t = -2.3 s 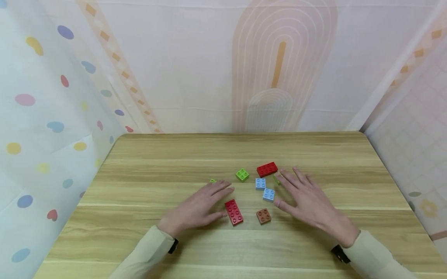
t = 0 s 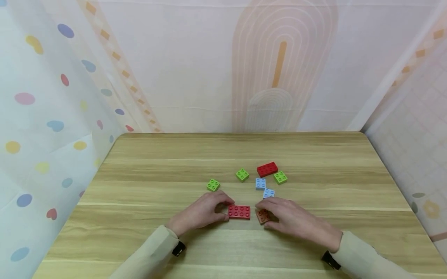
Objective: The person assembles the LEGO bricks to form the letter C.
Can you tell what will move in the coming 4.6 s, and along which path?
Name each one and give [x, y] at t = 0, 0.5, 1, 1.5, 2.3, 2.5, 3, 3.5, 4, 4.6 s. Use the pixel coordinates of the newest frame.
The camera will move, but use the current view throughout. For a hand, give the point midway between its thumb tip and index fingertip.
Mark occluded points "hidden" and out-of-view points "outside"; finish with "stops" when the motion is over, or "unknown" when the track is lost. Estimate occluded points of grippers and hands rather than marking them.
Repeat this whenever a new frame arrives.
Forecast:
long red brick: [239, 212] [240, 212] [240, 212] [241, 212] [240, 212] [240, 212] [240, 212] [249, 214] stops
brown square brick: [263, 216] [263, 216] [263, 212] [257, 210] [252, 210] [252, 210] [251, 211] [261, 211] [265, 214] [265, 213]
left hand: [222, 209] [223, 210] [223, 210] [223, 210] [223, 211] [223, 211] [224, 211] [232, 213] [235, 214] [219, 195]
right hand: [248, 216] [250, 216] [250, 211] [244, 208] [238, 209] [238, 210] [239, 210] [247, 210] [250, 213] [250, 213]

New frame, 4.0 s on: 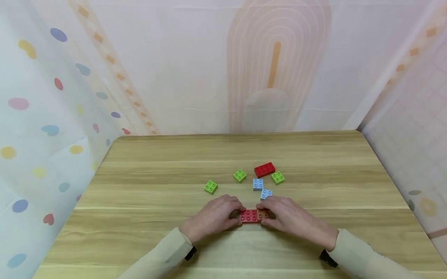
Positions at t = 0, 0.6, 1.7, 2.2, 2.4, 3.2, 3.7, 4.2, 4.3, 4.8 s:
lime green square brick: [210, 187] [210, 187] [211, 187] [212, 189] [217, 193] [233, 207] [236, 210] [239, 214] stops
left hand: [233, 215] [217, 197] [205, 188] [205, 189] [209, 192] [225, 206] unknown

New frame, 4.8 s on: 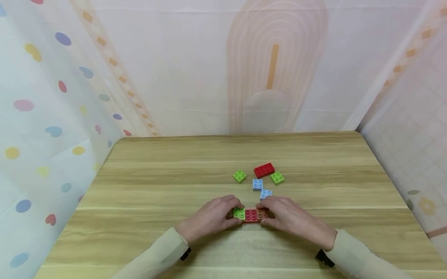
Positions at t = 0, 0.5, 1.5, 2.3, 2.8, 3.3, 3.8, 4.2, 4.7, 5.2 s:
left hand: [233, 214] [231, 214] [227, 198] [230, 174] [232, 174] [231, 178] [230, 178] [229, 178] [228, 177] [229, 182]

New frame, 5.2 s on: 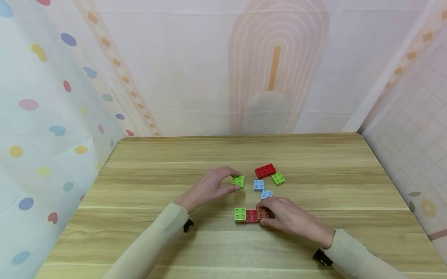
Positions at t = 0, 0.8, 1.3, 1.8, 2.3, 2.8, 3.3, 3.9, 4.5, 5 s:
lime green square brick: [238, 181] [240, 191] [239, 199] [239, 204] [239, 209] stops
left hand: [230, 182] [232, 192] [233, 198] [232, 205] [232, 209] [232, 211] [233, 212] [232, 211] [228, 213] [229, 214]
right hand: [247, 214] [247, 214] [247, 214] [247, 214] [247, 214] [247, 214] [247, 214] [247, 214] [237, 210] [233, 211]

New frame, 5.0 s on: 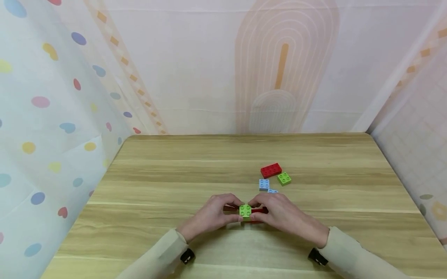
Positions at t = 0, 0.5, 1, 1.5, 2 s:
right hand: [238, 210] [239, 211] [243, 207] [253, 198] [260, 193]

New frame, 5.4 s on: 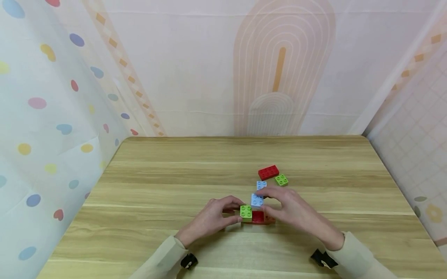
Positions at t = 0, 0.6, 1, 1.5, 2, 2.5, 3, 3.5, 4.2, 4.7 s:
light blue square brick: [257, 200] [251, 205] [249, 207] [247, 209] stops
right hand: [247, 199] [241, 205] [239, 207] [237, 209] [236, 210] [236, 209] [236, 211] [236, 211] [237, 210] [247, 193]

